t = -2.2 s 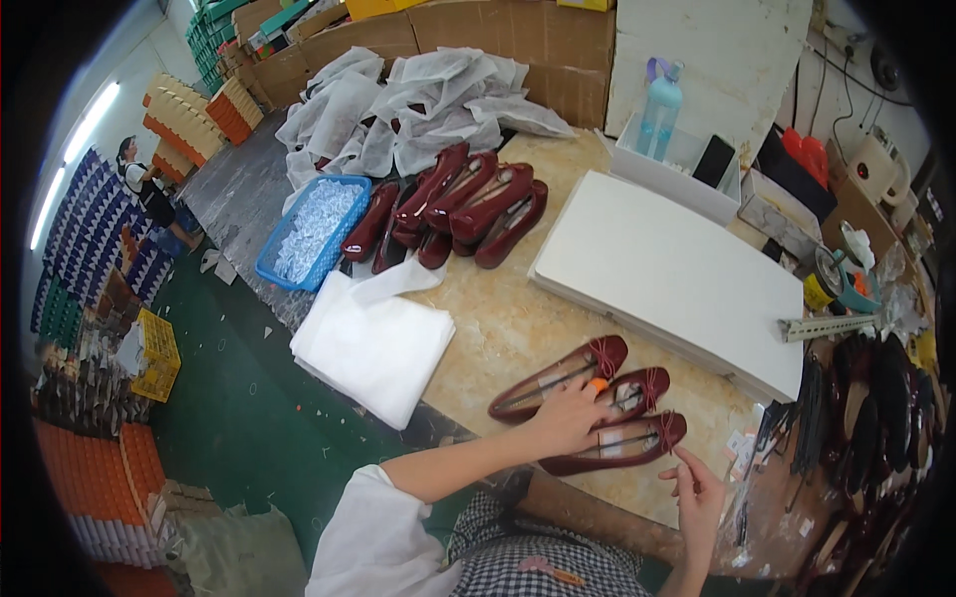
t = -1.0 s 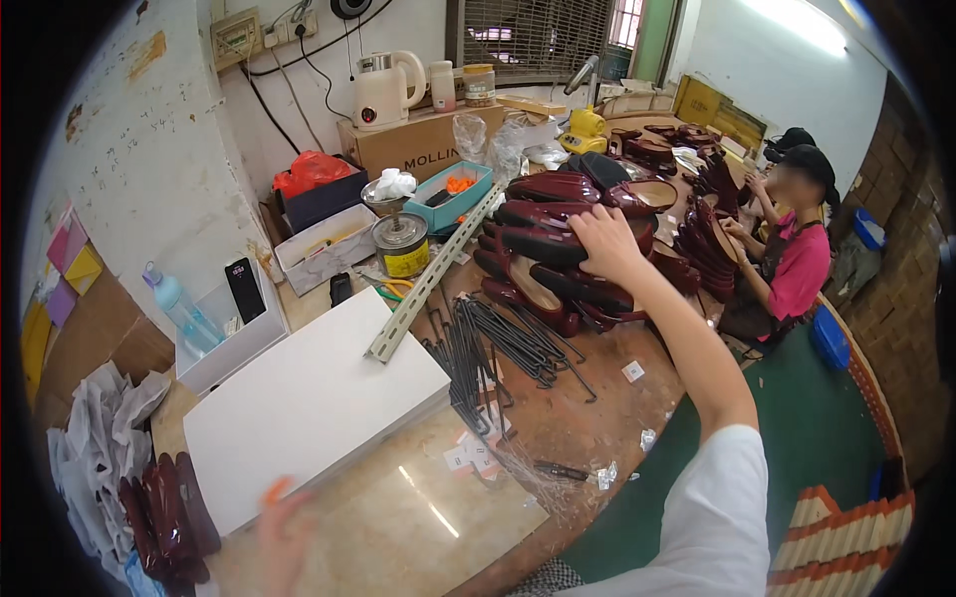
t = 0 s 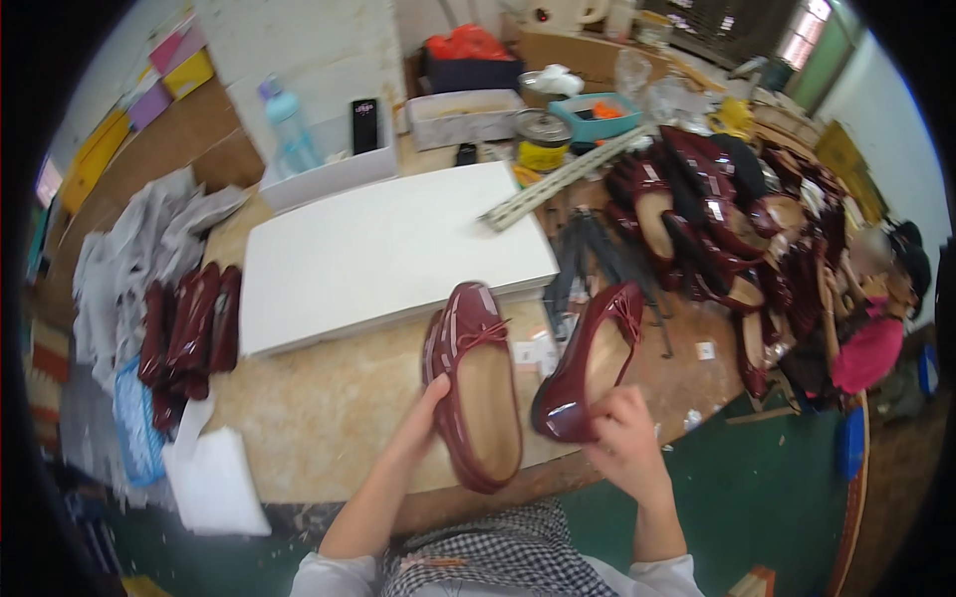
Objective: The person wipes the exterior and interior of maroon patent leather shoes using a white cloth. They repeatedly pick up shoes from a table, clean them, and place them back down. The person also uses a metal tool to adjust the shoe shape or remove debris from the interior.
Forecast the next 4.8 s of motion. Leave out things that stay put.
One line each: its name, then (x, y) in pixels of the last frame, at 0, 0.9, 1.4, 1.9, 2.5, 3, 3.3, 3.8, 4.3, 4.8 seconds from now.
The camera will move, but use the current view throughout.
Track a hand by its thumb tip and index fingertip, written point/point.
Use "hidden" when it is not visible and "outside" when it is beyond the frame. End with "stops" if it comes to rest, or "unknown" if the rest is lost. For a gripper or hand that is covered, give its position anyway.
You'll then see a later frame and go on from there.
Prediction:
maroon patent flat shoe: (438, 358) (344, 433) stops
maroon patent flat shoe: (481, 385) (376, 404) (376, 404) (376, 404) (376, 404) (376, 404) (376, 404) (402, 412) (407, 411) (396, 414)
maroon patent flat shoe: (592, 363) (488, 407) (448, 373) (448, 373) (466, 401) (448, 400) stops
white tissue paper sheet: hidden (365, 258) (434, 414) (483, 398) (457, 387) (446, 384) stops
white tissue paper sheet: hidden hidden hidden hidden (395, 258) (387, 269) (470, 470) (430, 433) (411, 399) (393, 397)
left hand: (454, 377)/(457, 361) (359, 308)/(337, 271) (497, 477)/(497, 461) (461, 426)/(465, 411) (511, 488)/(487, 480) (436, 326)/(427, 311) (446, 452)/(438, 438) (465, 478)/(451, 476) (466, 478)/(442, 478) (427, 334)/(423, 326)
right hand: (580, 437)/(581, 425) (510, 429)/(507, 397) (517, 419)/(505, 401) (496, 418)/(485, 369) (464, 377)/(468, 340) (512, 394)/(520, 353) (457, 435)/(449, 397) (439, 422)/(430, 409) (411, 389)/(410, 354) (488, 405)/(484, 372)

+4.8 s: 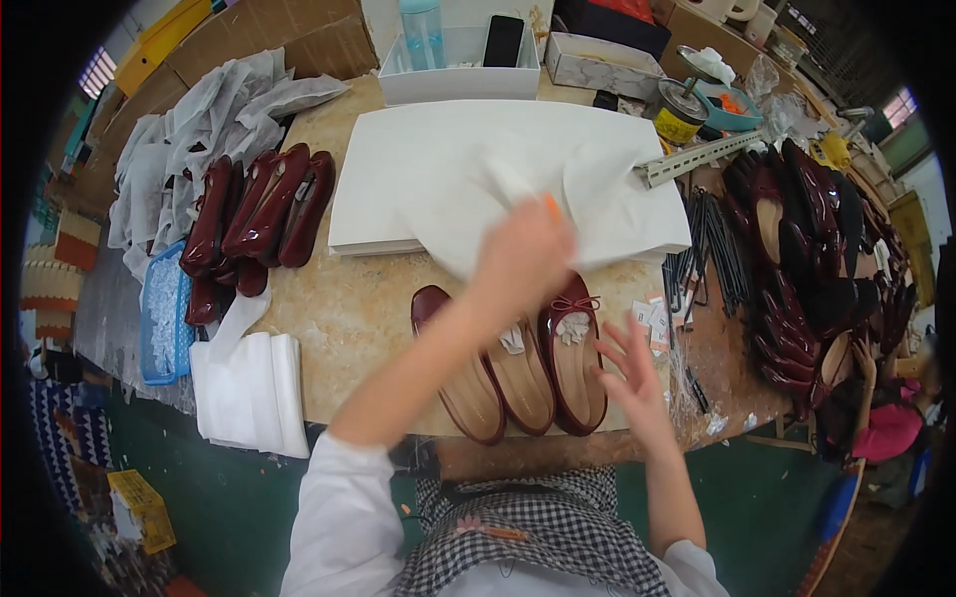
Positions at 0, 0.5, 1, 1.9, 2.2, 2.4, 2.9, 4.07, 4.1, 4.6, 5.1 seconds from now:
maroon patent flat shoe: (463, 381) (463, 381) (438, 354) (424, 362) (461, 322) (462, 329) (458, 351) (366, 354) stops
maroon patent flat shoe: (521, 366) (521, 366) (521, 366) (521, 366) (521, 366) (521, 366) (521, 366) (472, 326) (470, 327) (473, 344) (427, 347)
white tissue paper sheet: (512, 339) (512, 339) (512, 339) (512, 339) (512, 339) (512, 339) (512, 339) (470, 304) (468, 305) (473, 319) (447, 324)
white tissue paper sheet: (530, 194) (468, 405) (438, 332) (410, 326) (460, 285) (465, 296) (450, 312) hidden hidden hidden hidden
thin black shoe support rod: hidden hidden hidden (698, 280) (525, 343) (498, 338) (461, 348) (359, 366) stops
thin black shoe support rod: hidden hidden hidden hidden hidden hidden hidden (517, 352) (509, 352) (504, 341) (448, 359)
left hand: (559, 271)/(554, 260) (455, 366)/(442, 319) (505, 432)/(493, 432) (402, 375)/(421, 359) (436, 344)/(463, 328) (442, 355)/(455, 328) (426, 368)/(453, 355) (429, 343)/(457, 324) (427, 346)/(456, 327) (448, 375)/(458, 341) (480, 362)/(451, 315)
right hand: (607, 361)/(604, 324) (487, 429)/(474, 360) (436, 361)/(429, 341) (694, 285)/(696, 281) (557, 402)/(552, 351) (532, 398)/(517, 361) (487, 398)/(480, 360) (547, 406)/(537, 365) (541, 404)/(529, 365) (523, 384)/(519, 355) (693, 316)/(699, 318)

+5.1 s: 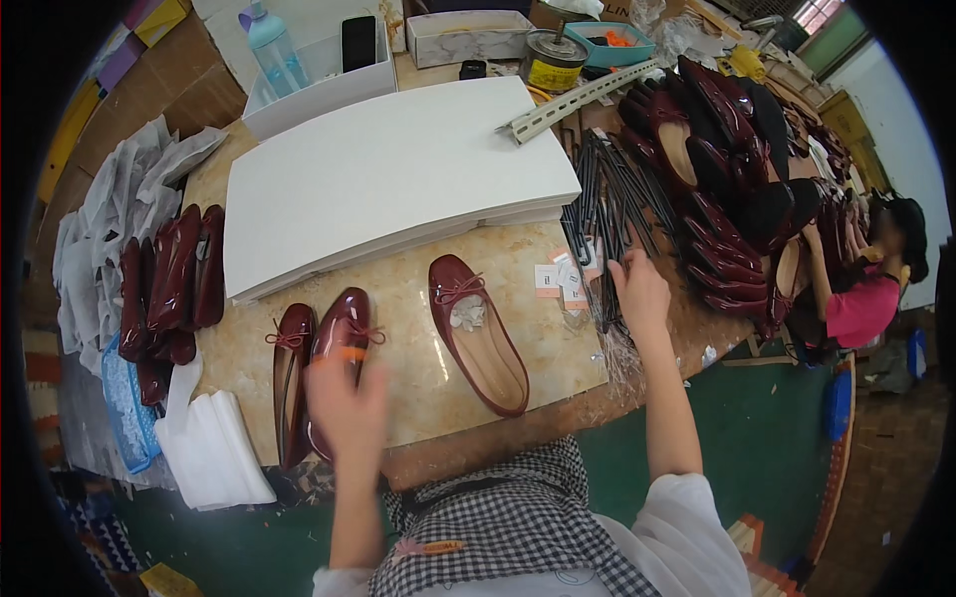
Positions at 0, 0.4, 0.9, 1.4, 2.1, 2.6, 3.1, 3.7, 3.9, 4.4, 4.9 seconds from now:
maroon patent flat shoe: (291, 382) (291, 382) (291, 382) (291, 382) (141, 275) (141, 279) hidden hidden hidden hidden hidden
maroon patent flat shoe: (338, 366) (330, 375) (330, 375) (330, 375) (163, 263) (172, 276) hidden hidden hidden hidden hidden
maroon patent flat shoe: (478, 334) (456, 352) (373, 336) (406, 352) (175, 269) (197, 270) hidden hidden hidden hidden hidden
maroon patent flat shoe: hidden hidden hidden hidden hidden (671, 137) (593, 245) (369, 357) (363, 376) (353, 384) (353, 384)
maroon patent flat shoe with tag: hidden hidden hidden hidden hidden hidden hidden (620, 187) (418, 330) (372, 359) (372, 359)
maroon patent flat shoe: hidden hidden hidden hidden hidden hidden hidden (580, 204) (430, 328) (463, 343) (461, 322)
white tissue paper sheet: (468, 312) (457, 323) (369, 312) hidden hidden hidden hidden hidden hidden hidden hidden
white tissue paper sheet: hidden hidden hidden hidden hidden hidden hidden hidden (405, 175) (357, 181) (514, 434)
thin black shoe support rod: (352, 374) (327, 392) (327, 392) (327, 392) hidden hidden hidden hidden hidden hidden hidden
thin black shoe support rod: hidden (609, 272) (415, 348) (426, 347) hidden hidden hidden hidden hidden hidden hidden
left hand: (390, 368)/(353, 329) (423, 365)/(432, 345) (364, 361)/(375, 330) (420, 368)/(412, 342) (160, 278)/(155, 261) (137, 255)/(132, 242) (547, 248)/(552, 234) (346, 384)/(337, 354) (365, 402)/(334, 378) (362, 189)/(338, 150) (497, 414)/(488, 401)
right hand: (610, 264)/(619, 265) (611, 267)/(623, 271) (461, 395)/(448, 363) (446, 377)/(441, 351) (549, 357)/(537, 337) (669, 207)/(676, 188) (623, 272)/(626, 259) (607, 277)/(613, 267) (428, 360)/(429, 342) (509, 387)/(498, 356) (502, 389)/(483, 366)

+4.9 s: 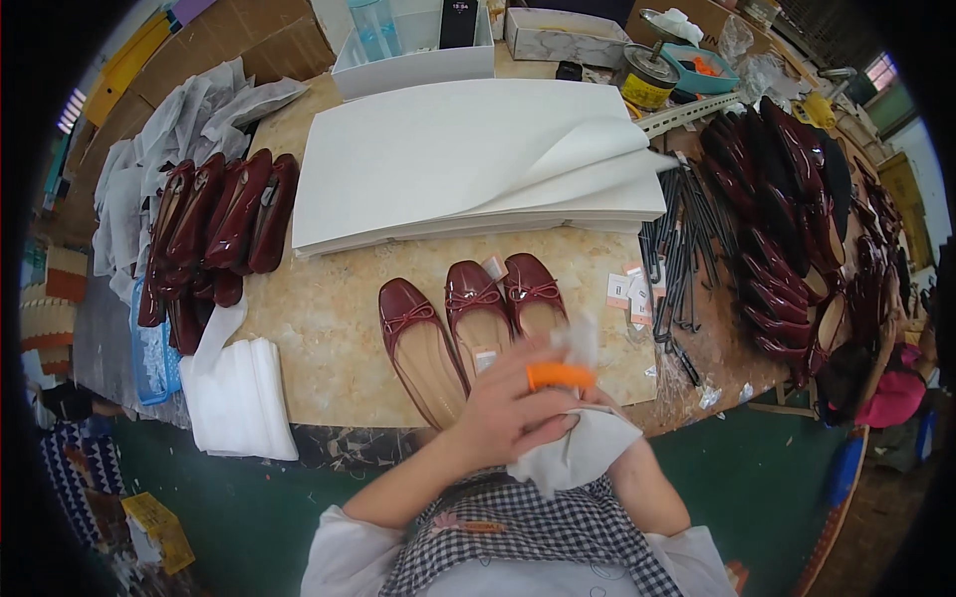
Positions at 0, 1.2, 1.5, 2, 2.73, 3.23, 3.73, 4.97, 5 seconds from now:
white tissue paper sheet: (575, 433) (535, 311) (535, 300) stops
white tissue paper sheet: hidden (462, 159) (462, 159) (578, 331) (471, 326) (469, 322) stops
white tissue paper sheet: hidden hidden hidden hidden (444, 160) (444, 160) (537, 357) (398, 326) (397, 328)
left hand: (565, 411)/(560, 398) (591, 420)/(571, 419) (537, 244)/(525, 203) (589, 431)/(587, 413) (560, 424)/(529, 387) (523, 315)/(499, 293) (577, 485)/(585, 463) (479, 412)/(464, 404) (466, 409)/(452, 396)
right hand: (567, 388)/(550, 363) (543, 322)/(543, 283) (568, 326)/(571, 283) (599, 352)/(574, 319) (485, 331)/(472, 316) (498, 314)/(494, 275) (609, 320)/(574, 311) (418, 312)/(414, 273) (431, 312)/(426, 272)

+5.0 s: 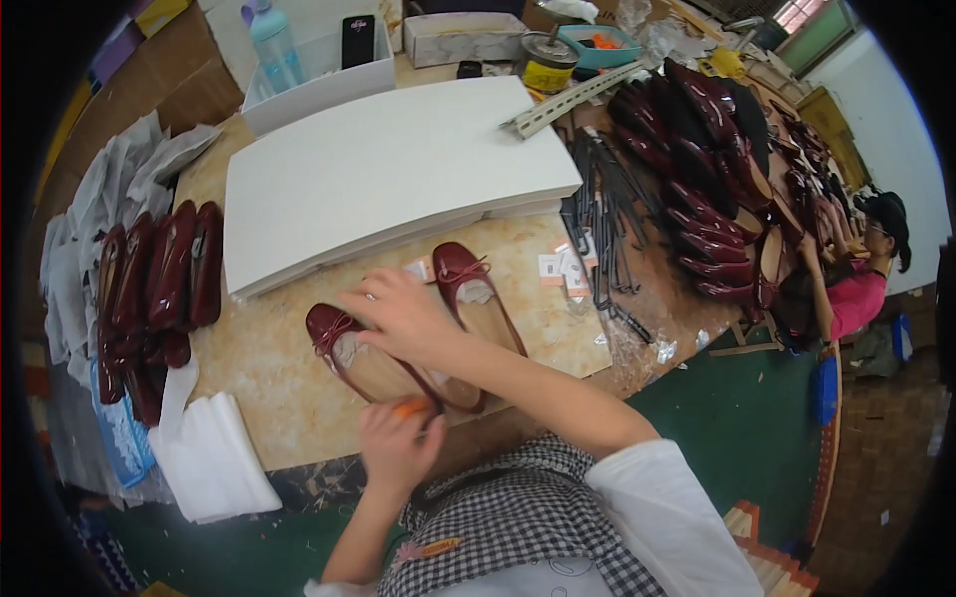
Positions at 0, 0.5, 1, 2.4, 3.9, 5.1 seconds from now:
maroon patent flat shoe: (367, 361) (348, 373) (373, 318) (296, 393) stops
maroon patent flat shoe with tag: (436, 346) (436, 346) (436, 346) (440, 351) (349, 368) (349, 368)
maroon patent flat shoe: (478, 310) (478, 310) (478, 310) (478, 310) (491, 327) (429, 370)
white tissue paper sheet: (413, 320) (413, 320) (413, 320) (439, 320) hidden hidden
white tissue paper sheet: (348, 348) (323, 337) (364, 287) hidden hidden hidden
thin black shoe support rod: hidden (618, 224) (408, 315) (292, 407) stops
thin black shoe support rod: hidden hidden hidden (524, 253) (350, 378) (350, 378)
thin black shoe support rod: hidden hidden hidden hidden (636, 246) (435, 384)
left hand: (433, 416)/(417, 405) (340, 386)/(368, 365) (333, 362)/(362, 319) (406, 367)/(439, 360) (469, 345)/(458, 311) (426, 400)/(403, 370)
right hand: (379, 325)/(367, 285) (615, 261)/(619, 249) (449, 365)/(434, 347) (550, 310)/(551, 280) (632, 269)/(638, 272) (491, 375)/(479, 338)

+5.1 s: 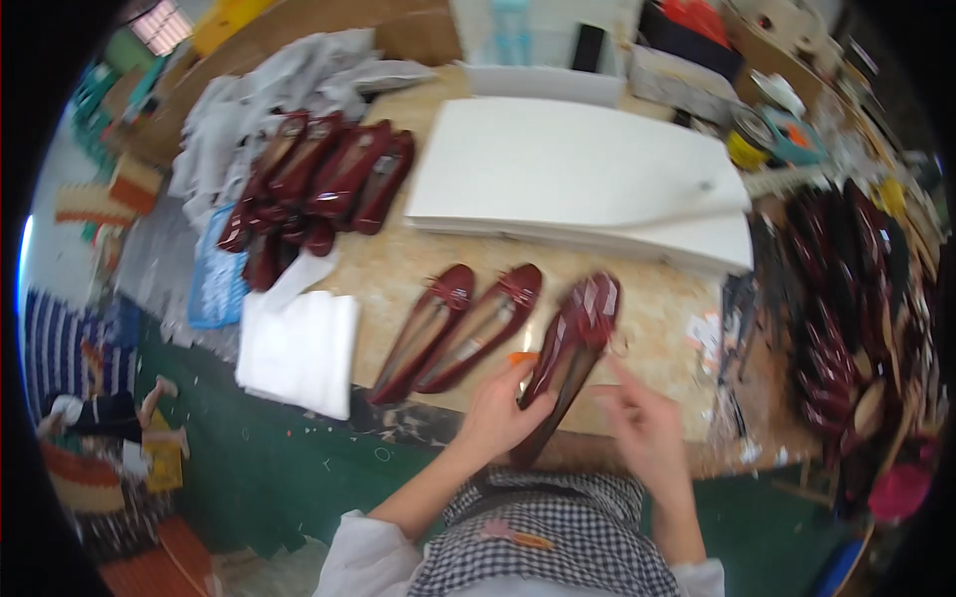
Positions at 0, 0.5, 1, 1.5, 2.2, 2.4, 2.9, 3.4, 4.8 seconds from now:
maroon patent flat shoe: (423, 333) (313, 162) (288, 151) (299, 158) stops
maroon patent flat shoe with tag: (481, 327) (367, 159) (341, 150) stops
maroon patent flat shoe: (565, 366) (411, 185) (380, 160) (414, 172) stops
maroon patent flat shoe: hidden hidden (877, 312) (807, 331) (514, 309) (500, 345) (536, 343) stops
maroon patent flat shoe: hidden hidden hidden (793, 343) (587, 340) stops
maroon patent flat shoe: hidden hidden hidden hidden (710, 345) (631, 337) (640, 336) stops
white tissue paper sheet: hidden hidden hidden hidden (586, 173) (586, 173) (578, 170) (611, 412) (626, 330)
left hand: (543, 391)/(534, 356) (358, 202)/(361, 178) (398, 145)/(389, 118) (706, 350)/(692, 327) (452, 313)/(462, 281) (460, 350)/(464, 332) (587, 175)/(587, 152) (607, 373)/(618, 348) (621, 221)/(626, 188)
right hand: (616, 393)/(620, 356) (698, 395)/(698, 373) (863, 353)/(879, 337) (753, 395)/(759, 365) (673, 380)/(682, 359) (595, 371)/(605, 350) (654, 395)/(664, 356) (647, 391)/(662, 344) (674, 379)/(692, 339)

